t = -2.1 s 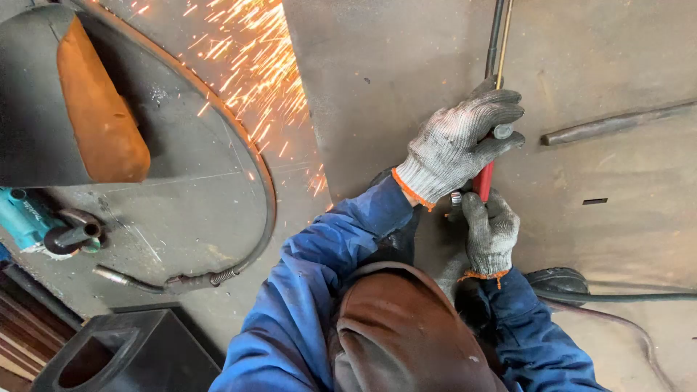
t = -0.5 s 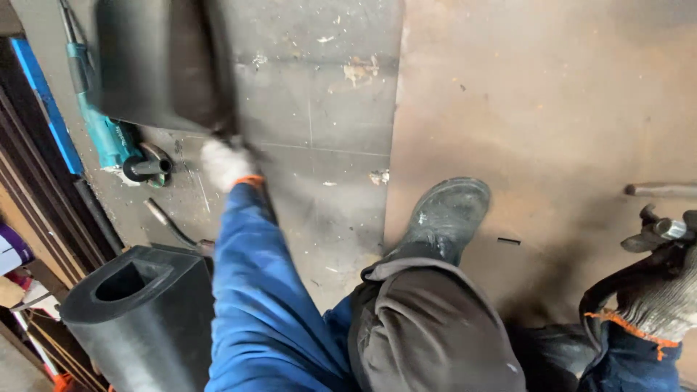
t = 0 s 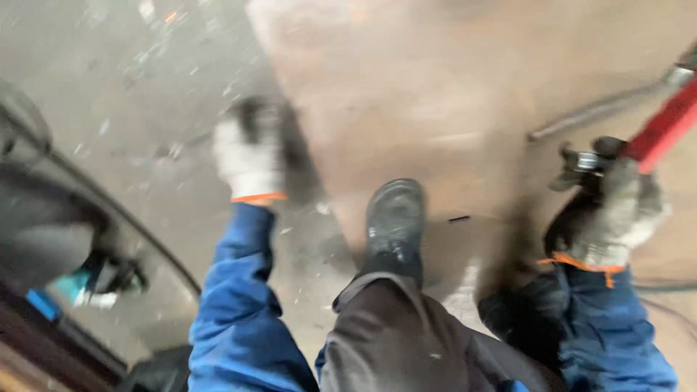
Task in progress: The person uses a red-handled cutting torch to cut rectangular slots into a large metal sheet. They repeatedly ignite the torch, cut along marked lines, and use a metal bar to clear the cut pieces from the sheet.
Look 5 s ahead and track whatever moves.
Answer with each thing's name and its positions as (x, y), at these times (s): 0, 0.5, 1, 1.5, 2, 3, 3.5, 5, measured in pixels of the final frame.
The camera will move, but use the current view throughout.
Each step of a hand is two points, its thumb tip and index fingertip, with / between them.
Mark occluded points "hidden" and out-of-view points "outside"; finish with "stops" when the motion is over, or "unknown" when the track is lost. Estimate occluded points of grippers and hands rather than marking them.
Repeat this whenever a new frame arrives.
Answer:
red-handled cutting torch: (670, 122) outside outside outside outside outside (687, 121) hidden
T-shaped metal chipping hammer: (610, 106) (631, 69) outside outside outside outside outside (673, 78)
left hand: (272, 113)/(252, 108) (558, 100)/(557, 98) (357, 80)/(366, 89) (336, 68)/(346, 71) (356, 52)/(358, 67) (356, 57)/(350, 84) (336, 34)/(352, 52) (577, 122)/(559, 102)
right hand: (627, 174)/(601, 159) outside/(667, 210) (655, 201)/(624, 188) (644, 186)/(620, 171) (632, 177)/(612, 164) (641, 170)/(618, 152) (619, 179)/(610, 158) unknown

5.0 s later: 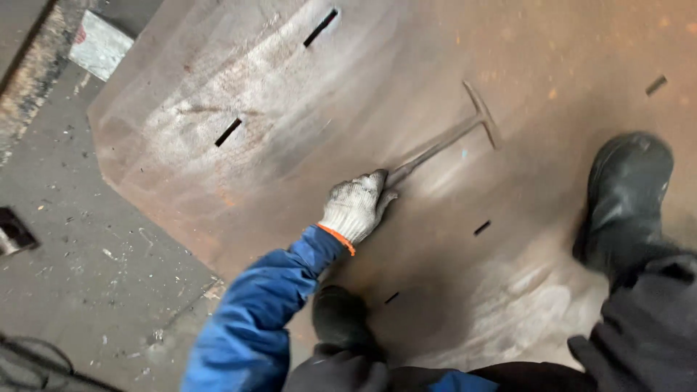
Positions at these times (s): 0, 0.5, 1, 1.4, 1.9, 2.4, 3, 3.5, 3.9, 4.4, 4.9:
red-handled cutting torch: hidden hidden (581, 115) (609, 136) (620, 120) (608, 131) (588, 125) (583, 128) stops
T-shaped metal chipping hammer: (433, 149) (498, 217) (436, 269) (436, 244) stops
left hand: (393, 192)/(380, 179) (451, 230)/(441, 209) (432, 269)/(415, 239) (592, 196)/(570, 129) (650, 130)/(631, 74) (646, 93)/(647, 49) (612, 91)/(608, 58) (609, 94)/(604, 66) (605, 96)/(604, 65) stops

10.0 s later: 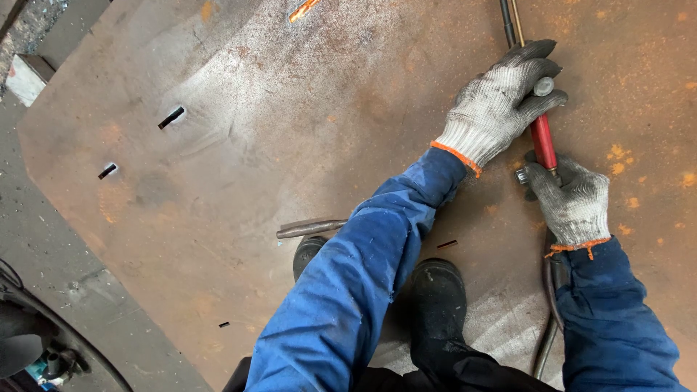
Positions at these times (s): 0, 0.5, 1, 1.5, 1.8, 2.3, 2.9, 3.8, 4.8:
left hand: (559, 99)/(556, 68) (559, 101)/(552, 71) (560, 103)/(552, 73) (559, 104)/(550, 73) (558, 104)/(548, 72) (557, 103)/(545, 72) stops

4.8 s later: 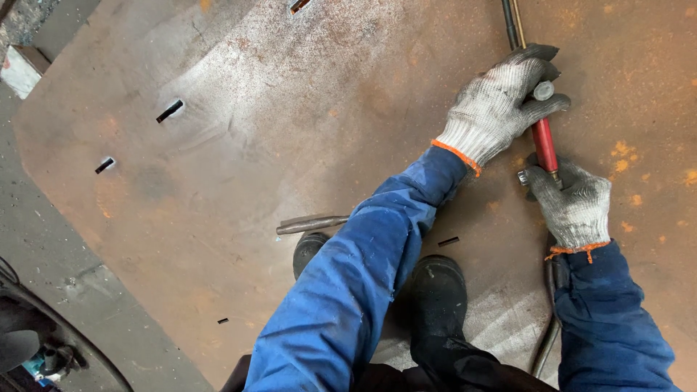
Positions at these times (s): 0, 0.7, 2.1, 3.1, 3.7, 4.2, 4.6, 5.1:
red-handled cutting torch: (541, 133) (543, 134) (544, 134) (547, 135) (613, 149) (624, 156) (616, 150) (608, 163)
T-shaped metal chipping hammer: (329, 221) (329, 221) (329, 221) (329, 221) (364, 210) (361, 148) outside outside
left hand: (563, 103)/(551, 74) (566, 103)/(552, 74) (570, 104)/(554, 67) (568, 106)/(559, 73) (338, 215)/(337, 188) (323, 174)/(316, 162) outside/(317, 8) outside/(319, 9)
right hand: (527, 175)/(537, 162) (527, 175)/(536, 165) (528, 174)/(537, 162) (530, 175)/(539, 166) (572, 199)/(571, 186) (571, 204)/(568, 190) (566, 205)/(568, 187) (566, 202)/(565, 186)

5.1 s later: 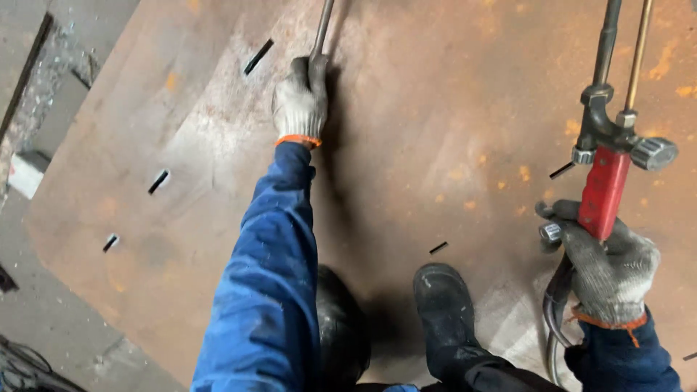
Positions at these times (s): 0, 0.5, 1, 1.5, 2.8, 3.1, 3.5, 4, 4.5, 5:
red-handled cutting torch: (606, 183) (633, 169) (660, 215) (661, 230) (572, 222) (572, 242) (514, 232) (488, 209) (482, 208) (480, 208)
T-shaped metal chipping hammer: (325, 22) (310, 32) (341, 55) (377, 80) (411, 323) stops
left hand: (321, 52)/(309, 63) (314, 47)/(299, 60) (325, 96)/(311, 94) (398, 89)/(388, 89) (484, 334)/(452, 255) (578, 303)/(568, 222) (520, 233)/(512, 187) (484, 197)/(478, 164) (478, 194)/(475, 165) (476, 192)/(474, 164)
right hand: (569, 224)/(567, 207) (586, 225)/(580, 208) (623, 236)/(618, 221) (630, 252)/(623, 236) (557, 274)/(552, 256) (567, 278)/(569, 261) (515, 256)/(515, 240) (488, 237)/(491, 226) stops

